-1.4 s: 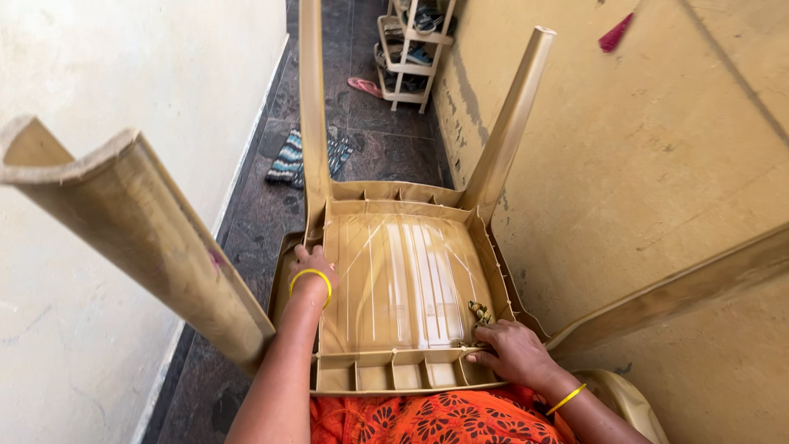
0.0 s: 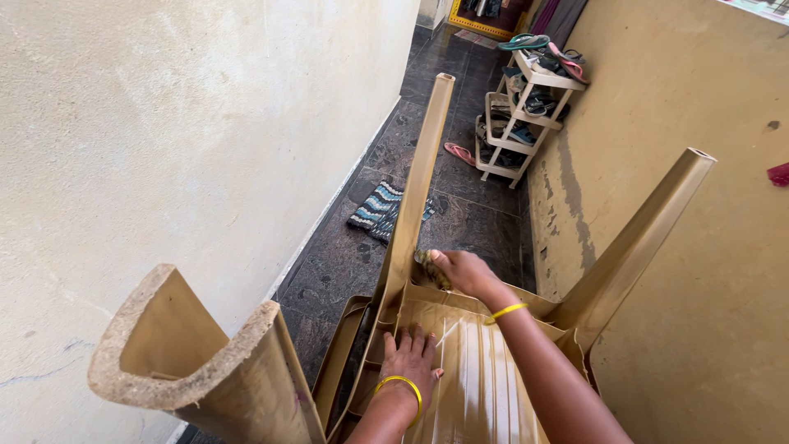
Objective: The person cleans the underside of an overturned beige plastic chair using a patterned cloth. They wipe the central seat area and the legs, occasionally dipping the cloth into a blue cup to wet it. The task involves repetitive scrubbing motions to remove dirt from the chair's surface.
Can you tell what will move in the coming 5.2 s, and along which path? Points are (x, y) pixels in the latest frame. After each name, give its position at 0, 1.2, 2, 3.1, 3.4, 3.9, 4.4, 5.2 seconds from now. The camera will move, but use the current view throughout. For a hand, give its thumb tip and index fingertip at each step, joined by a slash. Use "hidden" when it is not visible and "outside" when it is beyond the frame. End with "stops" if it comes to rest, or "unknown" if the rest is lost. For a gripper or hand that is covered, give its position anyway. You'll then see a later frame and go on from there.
yellow and black patterned cloth: (430, 266) (444, 282) (480, 289) (558, 334) (547, 340) (550, 337) (493, 352) (549, 297)
beige plastic chair: (466, 382) (467, 382) (470, 379) (475, 392) (476, 399) (476, 399) (475, 400) (474, 393)
right hand: (435, 255)/(442, 260) (448, 281)/(455, 284) (480, 294)/(487, 293) (572, 312)/(564, 310) (527, 310)/(551, 333) (529, 311)/(544, 320) (590, 345)/(587, 339) (557, 316)/(548, 307)

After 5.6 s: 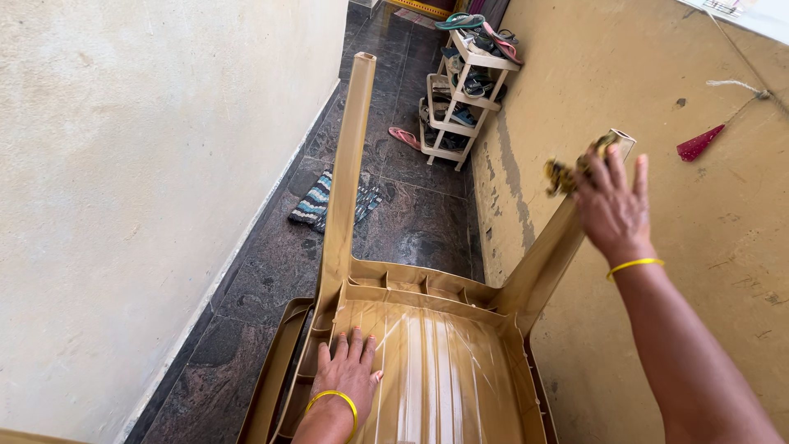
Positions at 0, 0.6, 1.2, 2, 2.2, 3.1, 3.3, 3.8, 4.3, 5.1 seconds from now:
yellow and black patterned cloth: (577, 169) (557, 221) (500, 300) (509, 310) (511, 319) (521, 356) (539, 404) (549, 405) (544, 431) (493, 325)
beige plastic chair: (425, 382) (420, 396) (416, 398) (419, 400) (417, 398) (419, 394) (414, 392) (420, 392) (421, 391) (411, 394)
right hand: (574, 198)/(573, 172) (531, 254)/(558, 220) (509, 331)/(520, 314) (501, 313)/(518, 342) (521, 314)/(519, 335) (537, 383)/(523, 368) outside/(534, 411) outside/(549, 436) outside (478, 359)/(476, 331)

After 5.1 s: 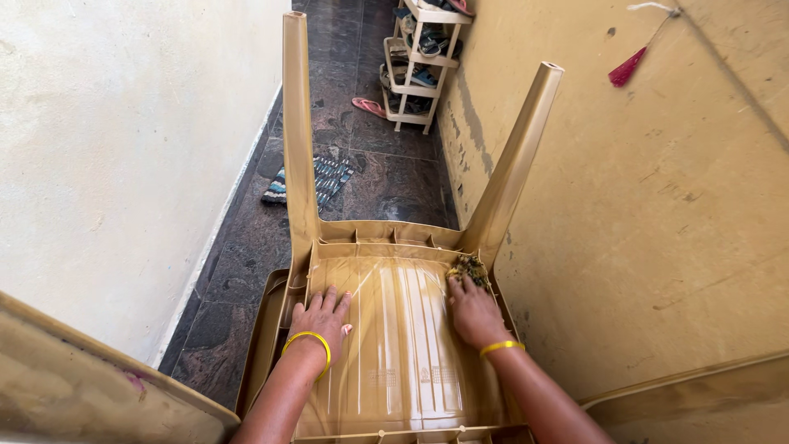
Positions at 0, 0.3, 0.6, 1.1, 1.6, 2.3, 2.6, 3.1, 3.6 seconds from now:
yellow and black patterned cloth: (467, 270) (457, 266) (456, 308) (454, 403) (405, 359) (465, 346) (452, 276) (420, 249) (331, 253)
beige plastic chair: (392, 342) (398, 341) (401, 340) (400, 339) (407, 347) (388, 327) (402, 332) stops
left hand: (348, 327)/(346, 291) (352, 328)/(349, 292) (349, 325)/(346, 289) (353, 313)/(350, 284) (346, 286)/(348, 271) (460, 400)/(469, 380) (456, 320)/(455, 294) (404, 268)/(411, 258) (320, 264)/(316, 260)
right hand: (455, 303)/(452, 278) (467, 268)/(458, 262) (477, 318)/(476, 318) (454, 410)/(438, 413) (437, 334)/(424, 319) (474, 290)/(469, 286) (480, 272)/(480, 259) (459, 285)/(461, 274) (459, 290)/(459, 278)

